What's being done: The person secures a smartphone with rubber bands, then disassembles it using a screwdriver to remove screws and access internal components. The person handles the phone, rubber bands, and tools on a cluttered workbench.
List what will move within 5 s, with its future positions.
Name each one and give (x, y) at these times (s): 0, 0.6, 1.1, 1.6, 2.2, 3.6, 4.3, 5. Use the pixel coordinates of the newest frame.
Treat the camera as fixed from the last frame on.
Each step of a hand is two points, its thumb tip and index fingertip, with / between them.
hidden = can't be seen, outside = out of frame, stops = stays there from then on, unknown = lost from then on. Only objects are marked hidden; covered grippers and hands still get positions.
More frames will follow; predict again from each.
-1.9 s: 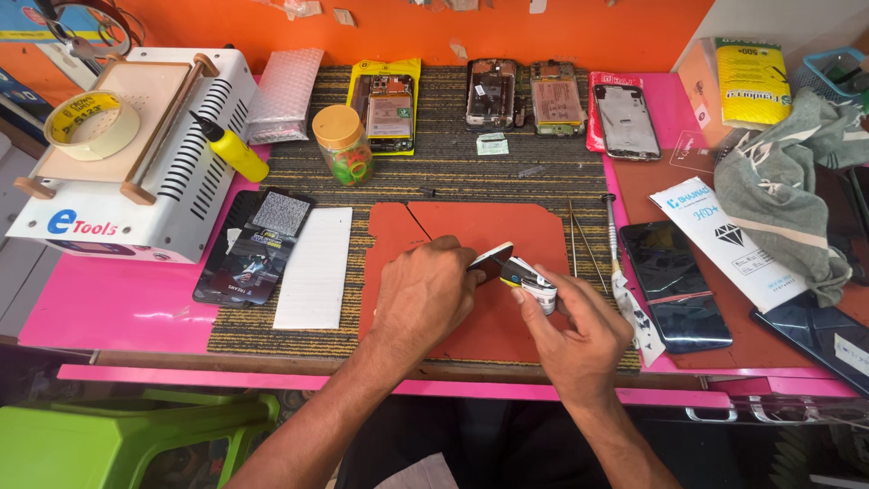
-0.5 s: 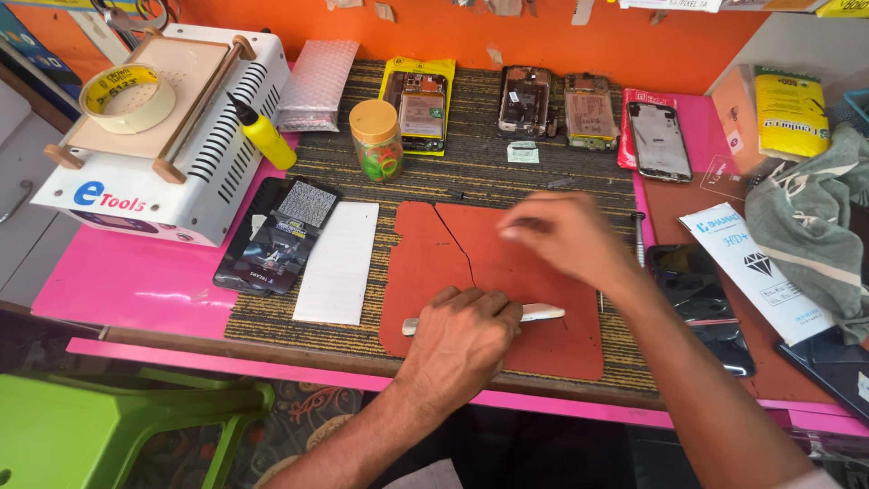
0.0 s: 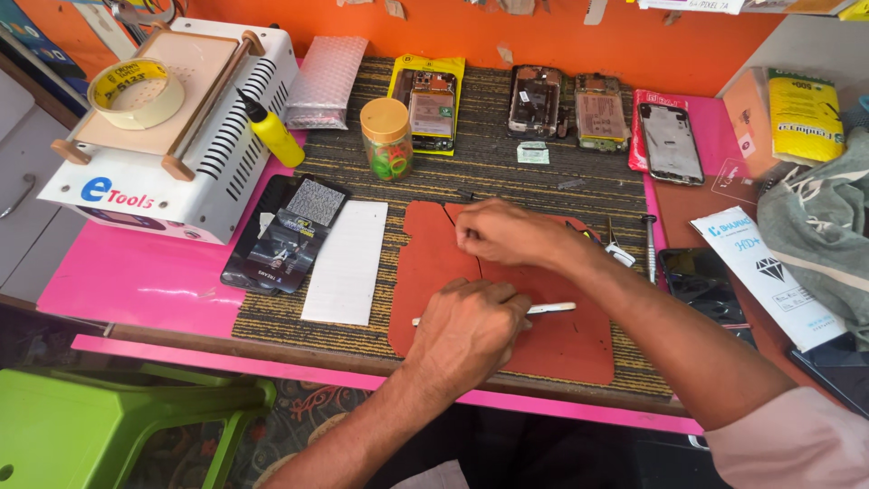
smartphone with white frame: (494, 314) (513, 257) stops
left hand: (523, 323)/(514, 317) (522, 257)/(518, 246) (521, 257)/(520, 239) (522, 257)/(518, 242) (527, 256)/(514, 248) (539, 241)/(516, 240) (539, 242)/(520, 247) (543, 248)/(525, 245)
right hand: (466, 241)/(470, 240) (577, 249)/(569, 236) (555, 241)/(555, 225) (558, 241)/(556, 226) (560, 247)/(554, 232) (557, 234)/(554, 217) (559, 247)/(557, 225) (563, 248)/(558, 225)

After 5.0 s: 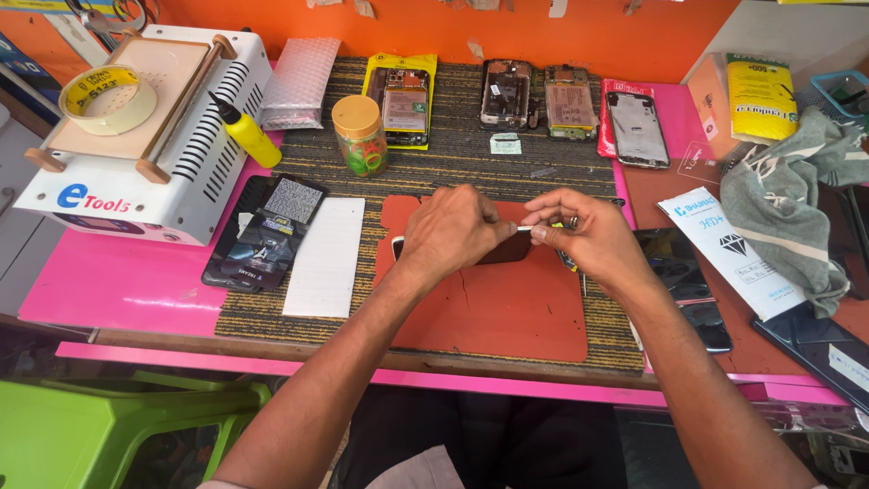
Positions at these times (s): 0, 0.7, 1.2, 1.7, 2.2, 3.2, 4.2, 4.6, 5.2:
smartphone with white frame: (478, 246) (475, 242) (468, 278) (465, 278) (473, 278) (464, 277) stops
clear jar of rubber bands: (361, 144) (361, 144) (361, 144) (361, 144) (361, 144) (373, 141) (488, 175) (447, 184) (436, 182)
tan round jar lid: (356, 113) (356, 113) (356, 113) (356, 113) (356, 113) (370, 117) (452, 139) (364, 199) (353, 198)
left hand: (512, 232)/(495, 231) (496, 248)/(494, 232) (491, 270)/(480, 246) (468, 264)/(454, 230) (474, 310)/(469, 217) (379, 154)/(366, 92) (469, 182)/(479, 99) (388, 233)/(369, 163) (404, 215)/(436, 147)
right hand: (532, 232)/(526, 210) (528, 244)/(523, 214) (551, 215)/(547, 179) (586, 215)/(590, 183) (595, 250)/(605, 225) (597, 255)/(610, 227) (458, 213)/(497, 134) (429, 225)/(459, 161) (479, 210)/(425, 192)

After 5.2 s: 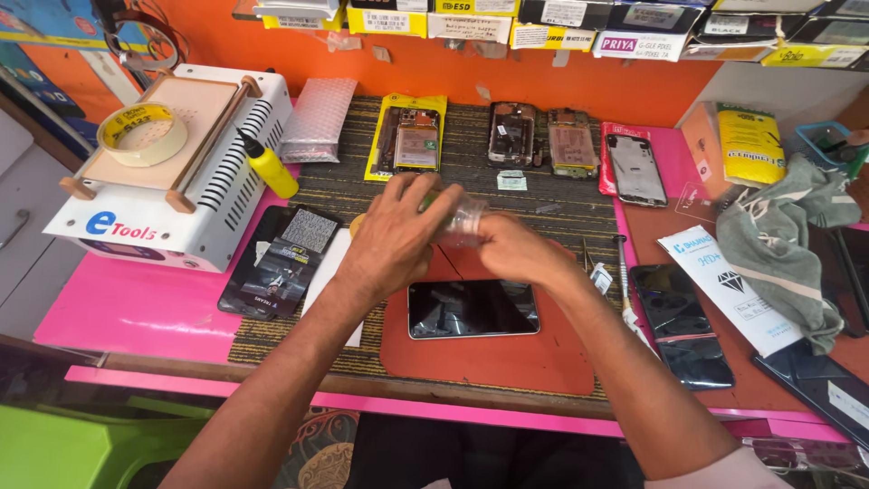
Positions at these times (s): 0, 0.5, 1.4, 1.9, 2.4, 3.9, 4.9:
clear jar of rubber bands: (451, 217) (417, 195) (384, 178) stops
bunch of red rubber bands: hidden (489, 181) (496, 221) stops
left hand: (419, 247)/(451, 185) (427, 225)/(402, 169) (498, 232)/(497, 217) (484, 227)/(485, 217) (497, 215)/(495, 213) outside/(659, 484) (534, 343)/(537, 334)
right hand: (490, 244)/(439, 226) (492, 197)/(492, 191) (506, 230)/(499, 225) (529, 280)/(529, 276) (569, 294)/(563, 279) (604, 160)/(594, 156) (626, 133)/(631, 117)

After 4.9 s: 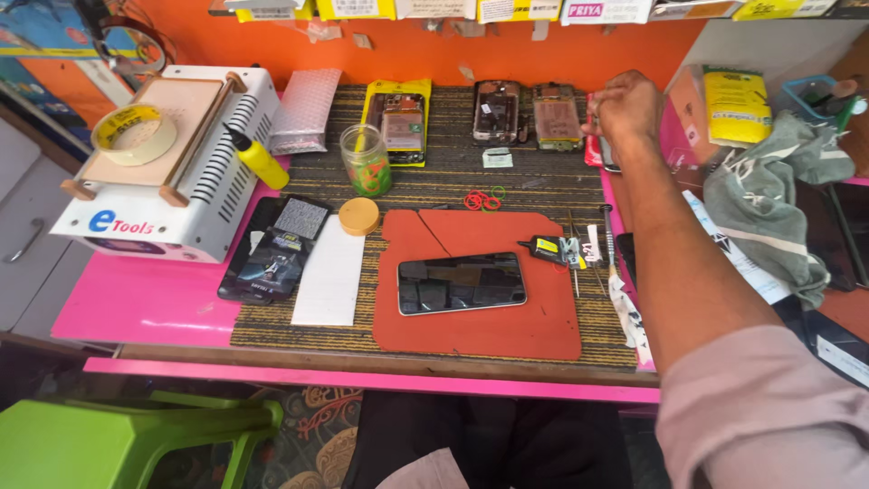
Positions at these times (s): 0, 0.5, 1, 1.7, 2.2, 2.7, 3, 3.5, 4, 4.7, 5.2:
glue tube with yellow label: (562, 250) (562, 250) (530, 197) (494, 189) (495, 192) (496, 193) (495, 194) (493, 194) (493, 195) (532, 180) (562, 200)
small black glue cap: (443, 206) (443, 206) (422, 188) (439, 190) (443, 193) (445, 194) (446, 194) (445, 194) (453, 192) (499, 179) (536, 168)
green rubber band: hidden (549, 232) hidden hidden hidden hidden hidden hidden hidden hidden (543, 204)
left hand: (510, 310)/(512, 302) (488, 282)/(494, 272) (425, 188)/(428, 186) (441, 190)/(444, 183) (442, 190)/(446, 184) (442, 190)/(445, 183) (442, 190)/(446, 183) (443, 191)/(446, 183) (450, 190)/(451, 198) (447, 193)/(450, 183) (484, 305)/(472, 264)
right hand: (599, 103)/(604, 87) (544, 254)/(553, 203) (519, 212)/(536, 177) (487, 202)/(490, 171) (489, 205)/(491, 171) (489, 205)/(492, 173) (489, 205)/(491, 173) (489, 206)/(491, 174) (490, 206)/(490, 175) (522, 190)/(539, 164) (531, 223)/(535, 202)

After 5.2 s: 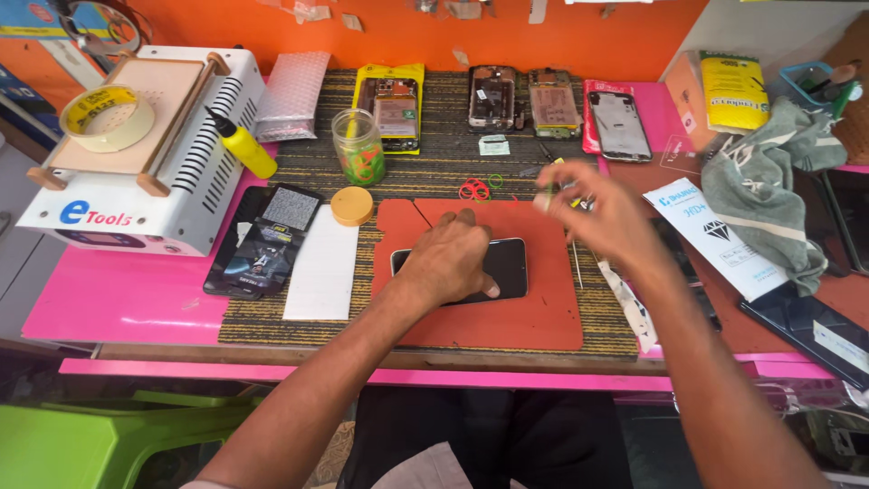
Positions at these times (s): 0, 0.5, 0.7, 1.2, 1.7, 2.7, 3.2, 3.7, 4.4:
smartphone with white frame: (464, 272) (472, 273) (473, 273) (467, 244) (461, 217) (466, 246) (448, 219) (449, 224) (480, 226)
green rubber band: (554, 186) (523, 259) (523, 263) (502, 230) (494, 180) (498, 211) (444, 169) (447, 180) (486, 183)
left hand: (492, 291)/(479, 248) (495, 276)/(497, 254) (500, 276)/(495, 258) (487, 238)/(486, 216) (463, 185)/(459, 168) (485, 217)/(486, 202) (442, 184)/(447, 180) (456, 202)/(455, 181) (488, 208)/(494, 182)
right hand: (541, 206)/(545, 184) (517, 274)/(514, 244) (516, 275)/(514, 248) (524, 283)/(518, 270) (604, 218)/(598, 221) (546, 204)/(541, 185) (536, 201)/(526, 193) (524, 180)/(510, 167) (506, 195)/(494, 177)

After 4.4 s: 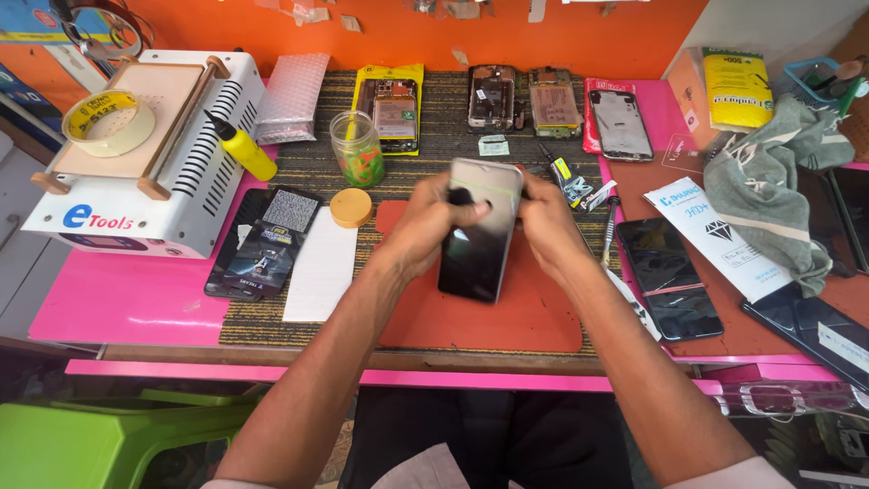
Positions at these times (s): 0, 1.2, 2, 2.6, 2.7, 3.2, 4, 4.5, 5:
smartphone with white frame: (479, 230) (477, 213) (470, 247) (478, 275) (478, 275) (475, 271) (495, 249) (482, 219) (460, 235)
green rubber band: (485, 186) (451, 170) (430, 222) hidden hidden hidden (522, 200) (458, 152) (436, 175)
green rubber band: hidden (498, 212) (473, 235) (506, 257) (506, 257) (506, 257) (534, 248) (503, 204) (478, 223)
green rubber band: hidden hidden hidden (509, 236) (510, 240) (592, 226) (473, 297) (497, 275) (481, 280)
left hand: (486, 211)/(492, 185) (471, 183)/(462, 166) (436, 236)/(423, 216) (488, 254)/(468, 227) (500, 245)/(498, 231) (512, 263)/(501, 233) (518, 235)/(519, 206) (478, 185)/(474, 170) (451, 200)/(442, 187)
right hand: (505, 198)/(493, 180) (522, 230)/(514, 220) (491, 194)/(487, 194) (516, 231)/(514, 239) (518, 233)/(514, 241) (587, 231)/(581, 204) (527, 254)/(524, 215) (533, 259)/(526, 240) (521, 234)/(516, 219)

